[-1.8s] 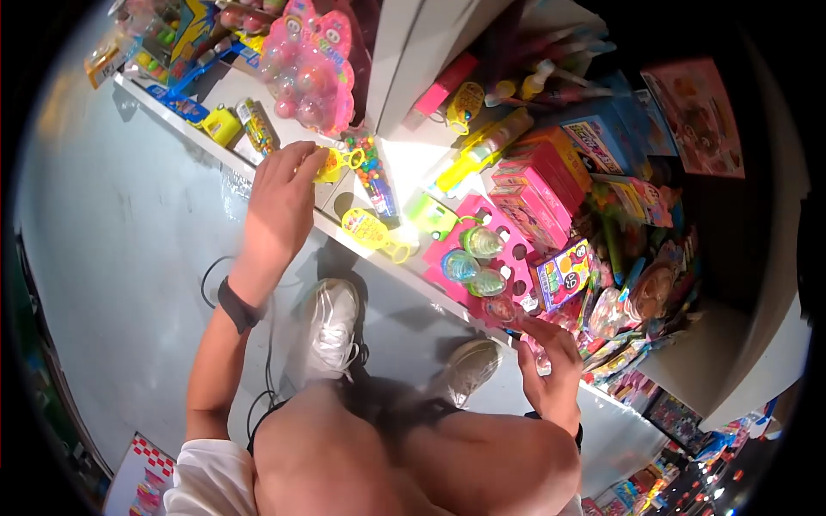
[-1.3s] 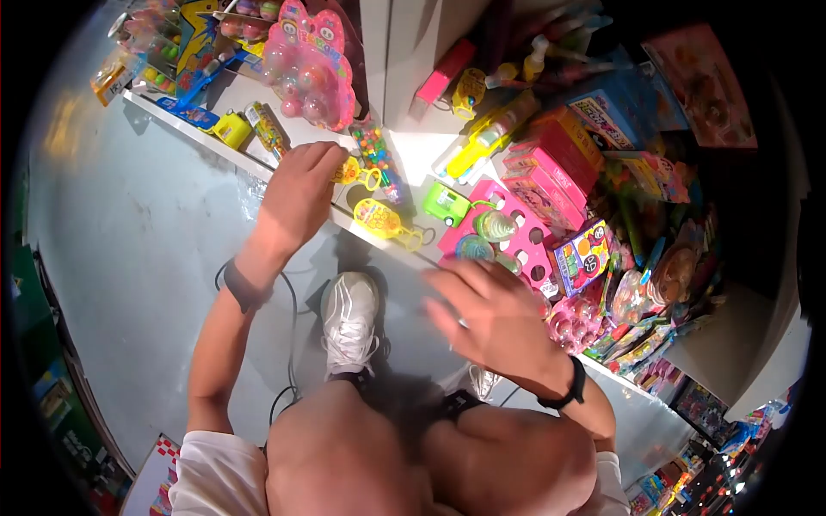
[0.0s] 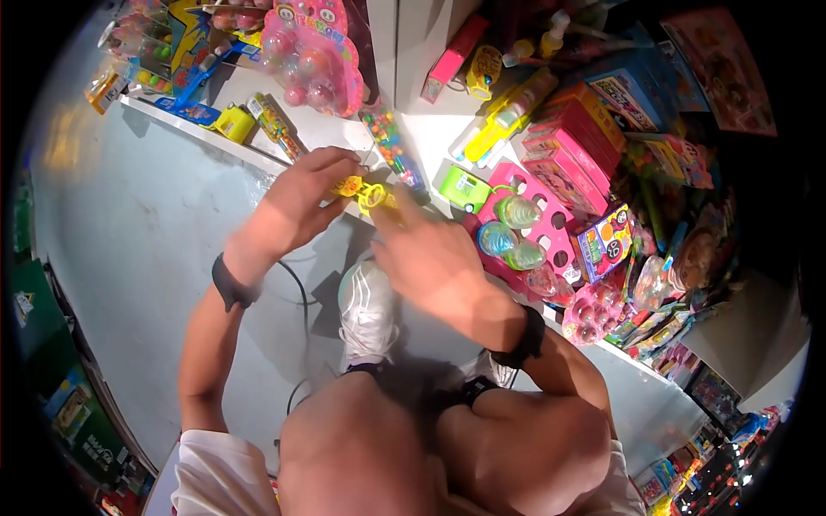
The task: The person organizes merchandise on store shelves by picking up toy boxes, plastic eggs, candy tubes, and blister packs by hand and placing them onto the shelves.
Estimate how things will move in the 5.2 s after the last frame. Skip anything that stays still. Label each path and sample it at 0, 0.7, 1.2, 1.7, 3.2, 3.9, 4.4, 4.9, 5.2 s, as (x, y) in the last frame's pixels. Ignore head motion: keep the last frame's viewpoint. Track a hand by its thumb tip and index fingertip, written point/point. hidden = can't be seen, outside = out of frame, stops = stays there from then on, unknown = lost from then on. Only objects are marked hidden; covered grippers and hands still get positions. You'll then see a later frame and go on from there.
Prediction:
yellow toy truck with ring: (348, 186) hidden hidden (333, 178) stops
yellow toy truck with ring: (484, 71) (484, 71) (484, 71) (484, 71) (305, 137) (295, 161) (295, 154) stops
candy tube with orange cap: (275, 126) (275, 126) (275, 126) (275, 126) (275, 126) (222, 75) (218, 73) (187, 116) (171, 135)
candy bottle with blue label and black cap: (392, 146) (392, 146) (392, 146) (392, 146) (392, 146) (392, 146) (392, 146) (386, 126) (387, 118)
left hand: (337, 203)/(356, 167) (466, 135)/(481, 105) (495, 103)/(494, 97) (508, 126)/(509, 119) (264, 139)/(277, 120) (234, 87)/(234, 65) (240, 87)/(230, 65) (226, 119)/(211, 103) (215, 136)/(193, 113)
right hand: (382, 246)/(381, 208) (413, 254)/(417, 216) (452, 261)/(449, 235) (471, 267)/(461, 251) (301, 150)/(267, 110) (297, 177)/(280, 147) (379, 160)/(369, 139) (393, 175)/(385, 153) (405, 163)/(379, 136)

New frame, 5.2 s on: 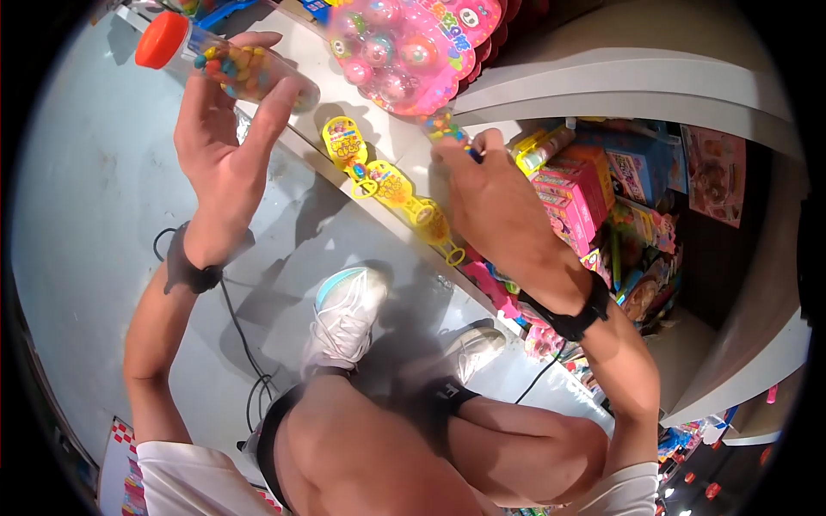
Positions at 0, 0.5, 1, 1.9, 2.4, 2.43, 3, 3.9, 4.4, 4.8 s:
candy tube with orange cap: (230, 64) (385, 166) (439, 206) (390, 183) (407, 176) (410, 174) (473, 232) (492, 148) (463, 139) (459, 139)
candy bottle with blue label and black cap: (450, 134) (524, 212) (549, 235) (485, 161) (474, 165) stops
left hand: (287, 91)/(266, 47) (417, 200)/(408, 159) (469, 221)/(465, 217) (425, 184)/(422, 163) (437, 186)/(444, 181) (439, 191)/(448, 189) (473, 293)/(469, 287) (403, 169)/(428, 128) (385, 186)/(433, 140) (402, 189)/(437, 136)
right hand: (461, 185)/(445, 151) (595, 272)/(520, 179) (593, 226)/(578, 201) (516, 180)/(516, 155) (518, 184)/(512, 143) (527, 186)/(520, 143) (533, 221)/(527, 160) (536, 164)/(545, 120) (478, 155)/(483, 127) (486, 164)/(491, 118)

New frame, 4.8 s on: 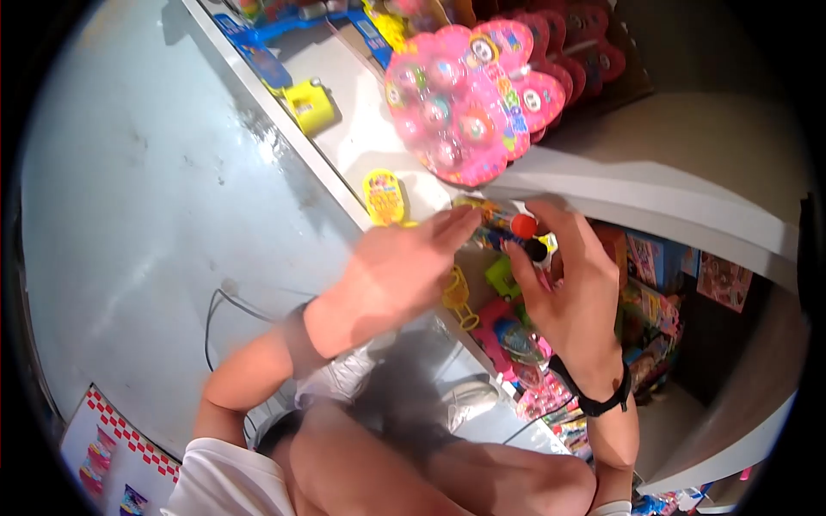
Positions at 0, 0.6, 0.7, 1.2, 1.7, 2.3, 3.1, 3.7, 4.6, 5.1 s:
yellow toy truck with ring: (308, 107) (308, 107) (308, 107) (305, 64) (372, 238) (344, 136) (347, 142) (338, 150) (336, 140) (336, 140)
left hand: (434, 256)/(476, 211) (321, 168)/(306, 112) (309, 137)/(297, 87) (306, 81)/(311, 57) (324, 204)/(391, 233) (343, 130)/(329, 121) (336, 167)/(366, 129) (320, 172)/(358, 137) (415, 320)/(448, 304) (431, 344)/(474, 333)
right hand: (520, 250)/(534, 208) (521, 338)/(538, 314) (515, 346)/(530, 321) (523, 348)/(540, 328) (430, 315)/(441, 269) (377, 182)/(383, 167) (386, 242)/(399, 202) (390, 240)/(389, 200) (441, 395)/(440, 383) (448, 413)/(453, 389)

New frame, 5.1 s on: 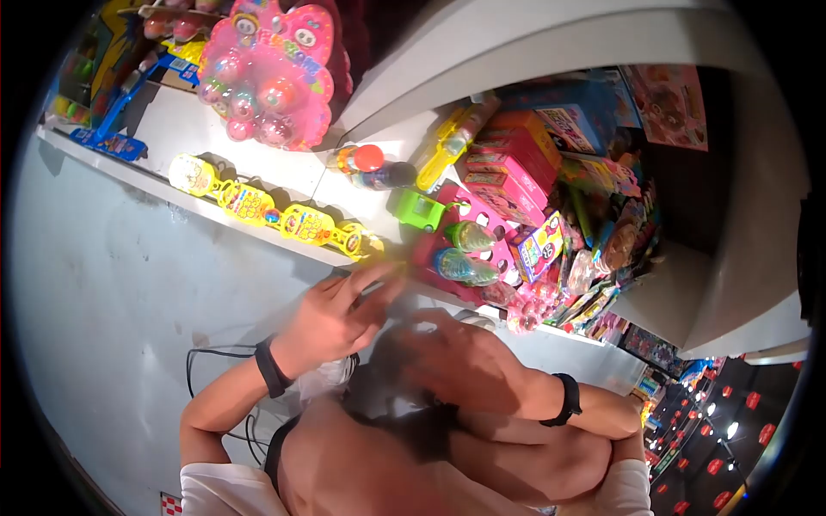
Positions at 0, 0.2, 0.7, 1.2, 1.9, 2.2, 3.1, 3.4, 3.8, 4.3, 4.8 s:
left hand: (365, 310)/(396, 282) (386, 318)/(416, 295) (461, 340)/(478, 330) (484, 344)/(485, 341) (547, 312)/(546, 302) (598, 324)/(599, 316) (608, 306)/(605, 296) (591, 303)/(592, 291) (586, 305)/(596, 286) (574, 289)/(591, 280) (566, 287)/(597, 267)
right hand: (412, 370)/(409, 343) (439, 364)/(438, 335) (494, 361)/(496, 343) (528, 369)/(539, 359) (590, 348)/(585, 353) (570, 332)/(576, 329) (566, 341)/(576, 338) (557, 337)/(570, 332) (561, 331)/(576, 327) (563, 321)/(579, 317) (562, 329)/(583, 330)

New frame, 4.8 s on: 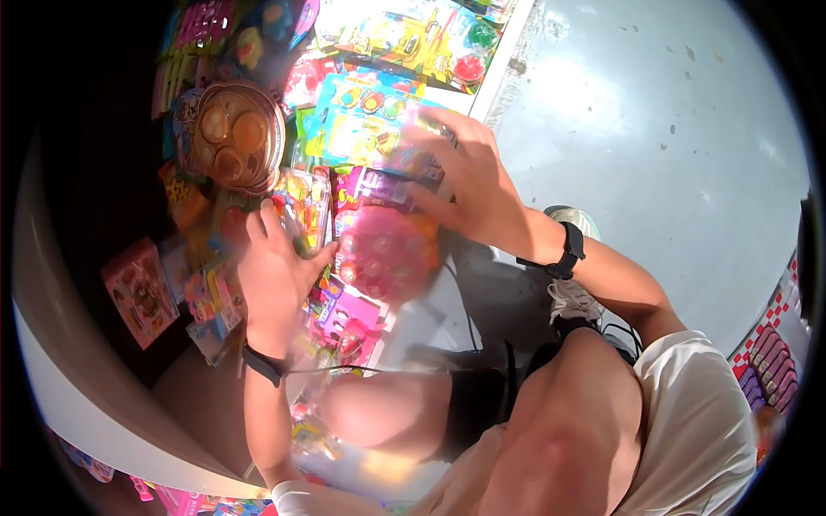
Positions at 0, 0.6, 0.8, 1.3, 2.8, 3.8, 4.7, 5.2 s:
yellow toy blister pack with red and green balls: (413, 35) (413, 35) (413, 35) (415, 49) (408, 70) (404, 42) (413, 50) (413, 50)
left hand: (325, 245)/(271, 203) (333, 249)/(282, 188) (343, 188)/(304, 124) (403, 65)/(383, 10) (406, 63)/(410, 12) outside (351, 20)/outside outside
right hand: (419, 189)/(407, 132) (431, 173)/(420, 139) (462, 83)/(462, 30) (471, 42)/(470, 3) outside (556, 41)/(564, 6) (473, 7)/outside outside

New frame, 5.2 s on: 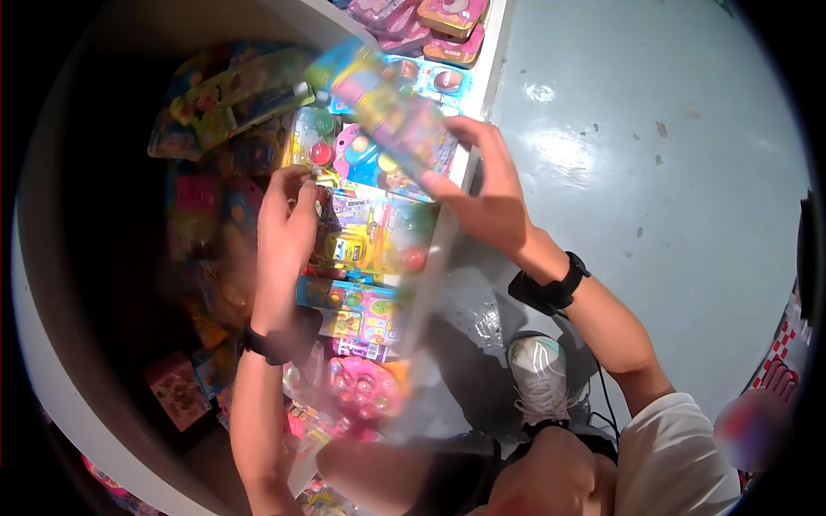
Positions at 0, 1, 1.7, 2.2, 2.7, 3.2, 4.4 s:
blue toy phone blister pack: (383, 114) (378, 107) (368, 155) (366, 153) (377, 153) (370, 156) (370, 156)
pink and blue rounded blister pack: (374, 165) (349, 160) (283, 124) (301, 118) (301, 118) (301, 118) hidden
left hand: (309, 182)/(301, 166) (317, 159)/(314, 156) (279, 159)/(277, 143) (338, 179)/(307, 126) (348, 190)/(310, 123) (331, 384)/(318, 376) outside
right hand: (428, 180)/(445, 127) (428, 184)/(452, 125) (422, 193)/(414, 144) (418, 193)/(411, 145) (428, 201)/(426, 146) (412, 336)/(410, 333) (211, 510)/(207, 515)

